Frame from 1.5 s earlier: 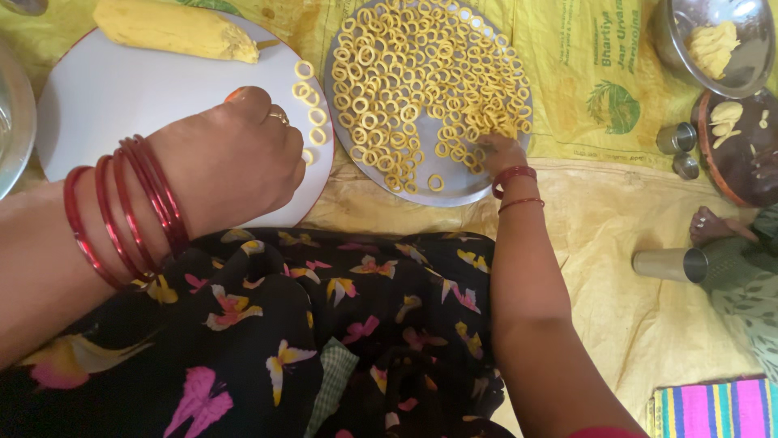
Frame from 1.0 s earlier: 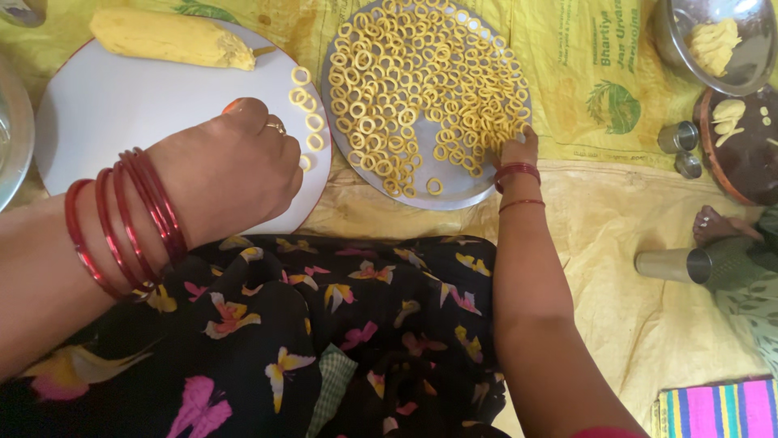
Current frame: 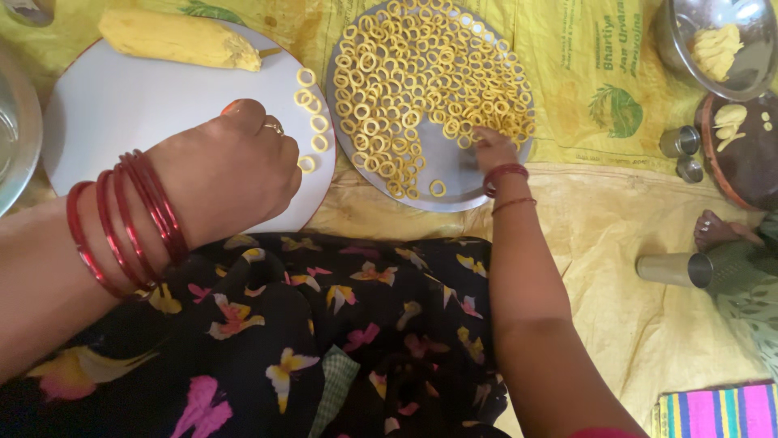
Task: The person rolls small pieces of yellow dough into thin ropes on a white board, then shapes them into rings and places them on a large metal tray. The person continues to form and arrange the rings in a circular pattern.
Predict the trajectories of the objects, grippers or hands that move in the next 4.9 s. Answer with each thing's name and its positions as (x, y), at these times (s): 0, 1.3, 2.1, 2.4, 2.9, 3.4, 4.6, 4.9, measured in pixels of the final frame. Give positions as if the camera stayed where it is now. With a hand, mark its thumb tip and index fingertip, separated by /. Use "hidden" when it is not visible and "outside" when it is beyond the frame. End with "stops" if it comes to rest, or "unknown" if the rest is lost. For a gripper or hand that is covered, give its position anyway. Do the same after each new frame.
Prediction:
yellow dough ring: (438, 189) (438, 189) (438, 189) (438, 189) (438, 189) (471, 158) hidden hidden
right hand: (482, 144)/(474, 131) (415, 153)/(413, 133) (425, 157)/(427, 140) (405, 176)/(401, 161) (490, 144)/(485, 143) (462, 160)/(466, 158) (430, 119)/(433, 113) (429, 132)/(431, 122)

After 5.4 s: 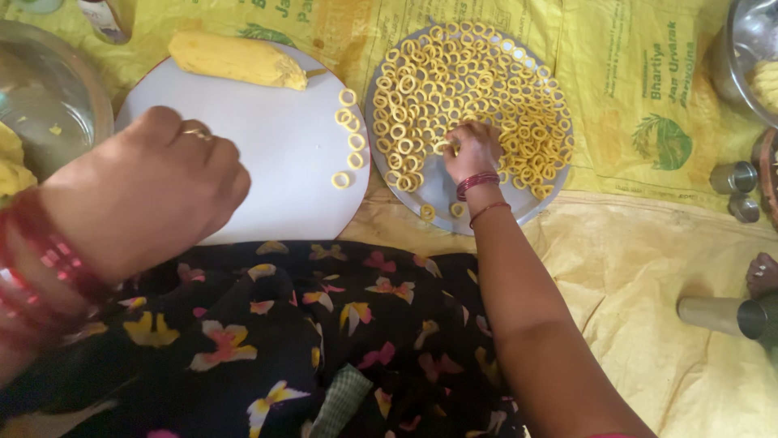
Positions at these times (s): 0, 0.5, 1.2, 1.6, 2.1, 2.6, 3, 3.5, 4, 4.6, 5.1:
yellow dough ring: (427, 212) (427, 212) (427, 212) (427, 212) (416, 210) (470, 181) hidden hidden hidden hidden hidden
yellow dough ring: (458, 209) (458, 209) (458, 209) (458, 209) (458, 209) (458, 209) (465, 170) hidden hidden hidden hidden
left hand: (199, 189)/(190, 181) (161, 200)/(156, 191) (182, 198)/(174, 189) (183, 193)/(175, 184) (200, 192)/(192, 187) (209, 189)/(199, 186) (213, 193)/(210, 186) (223, 191)/(211, 187) (225, 189)/(220, 181) (221, 183)/(214, 182) (222, 181)/(213, 181)
right hand: (448, 147)/(448, 141) (440, 138)/(443, 134) (435, 146)/(431, 136) (437, 140)/(430, 133) (416, 217)/(420, 203) (463, 176)/(468, 174) (445, 170)/(455, 167) (417, 203)/(423, 193) (424, 172)/(422, 165) (474, 165)/(483, 143) (473, 176)/(482, 174)

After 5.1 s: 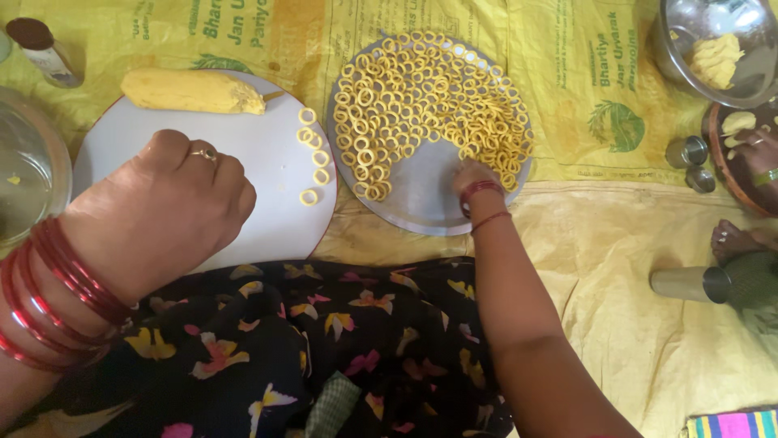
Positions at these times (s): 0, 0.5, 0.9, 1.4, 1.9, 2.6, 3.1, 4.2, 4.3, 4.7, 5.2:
left hand: (201, 202)/(191, 204) (197, 201)/(184, 200) (164, 200)/(161, 188) (192, 184)/(188, 182) (286, 237)/(276, 216) (264, 208)/(261, 170) (246, 217)/(275, 165) (268, 190)/(284, 165) stops
right hand: (455, 171)/(464, 168) (402, 142)/(406, 115) (406, 130)/(414, 110) (402, 143)/(403, 122) (402, 143)/(399, 119) (414, 144)/(416, 126) (446, 119)/(454, 105) (418, 156)/(427, 137) (422, 153)/(430, 139) (466, 115)/(467, 112) (408, 148)/(407, 134)

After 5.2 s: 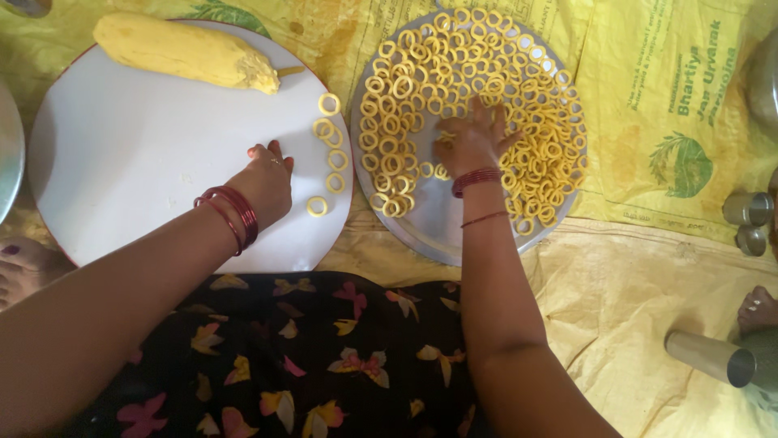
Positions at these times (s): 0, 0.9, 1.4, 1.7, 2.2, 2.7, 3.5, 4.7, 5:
left hand: (264, 187)/(289, 156) (263, 188)/(287, 159) (265, 185)/(287, 158) (259, 187)/(281, 168) stops
right hand: (437, 149)/(439, 132) (491, 121)/(495, 105) (491, 130)/(491, 94) (494, 142)/(490, 109) (472, 145)/(452, 132) (499, 140)/(501, 108) (490, 140)/(478, 119) (406, 150)/(412, 138) (441, 132)/(435, 127)

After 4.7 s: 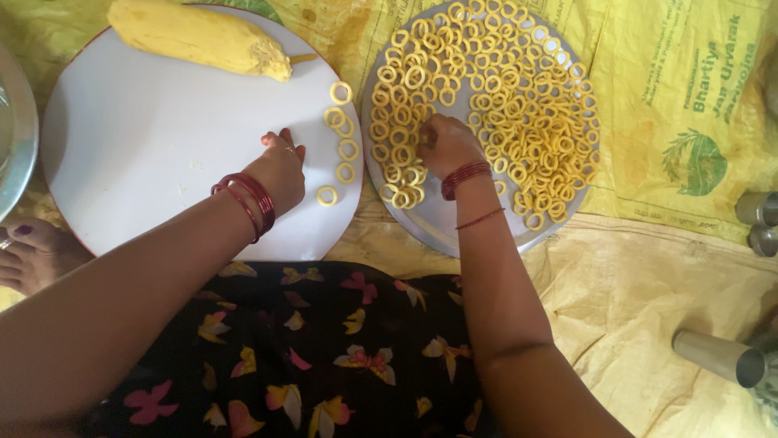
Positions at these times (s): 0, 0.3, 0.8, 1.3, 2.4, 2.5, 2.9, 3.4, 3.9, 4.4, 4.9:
right hand: (420, 146)/(426, 134) (455, 129)/(450, 123) (439, 143)/(422, 138) (476, 136)/(458, 122) (449, 160)/(421, 153) (461, 151)/(434, 128) (465, 162)/(429, 157) (484, 146)/(470, 115) (474, 148)/(465, 117) (431, 175)/(411, 173) (481, 150)/(468, 112)

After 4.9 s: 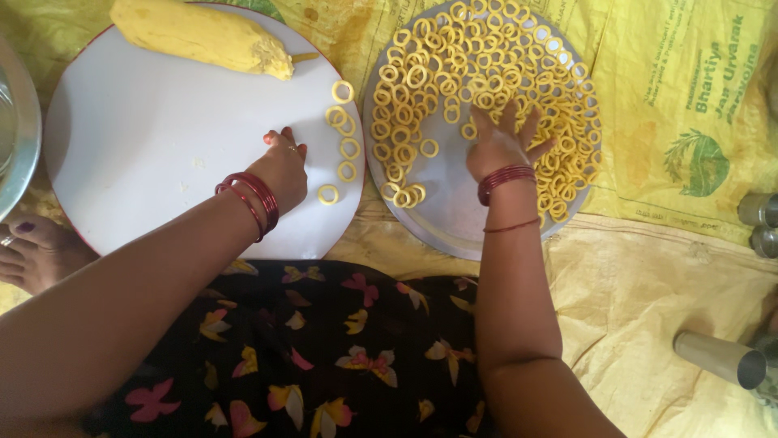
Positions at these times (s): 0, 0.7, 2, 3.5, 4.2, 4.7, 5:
right hand: (484, 151)/(472, 112) (463, 160)/(444, 123) (443, 200)/(415, 198) (453, 131)/(459, 122) (505, 105)/(515, 100) (472, 115)/(474, 118) (422, 179)/(437, 168)

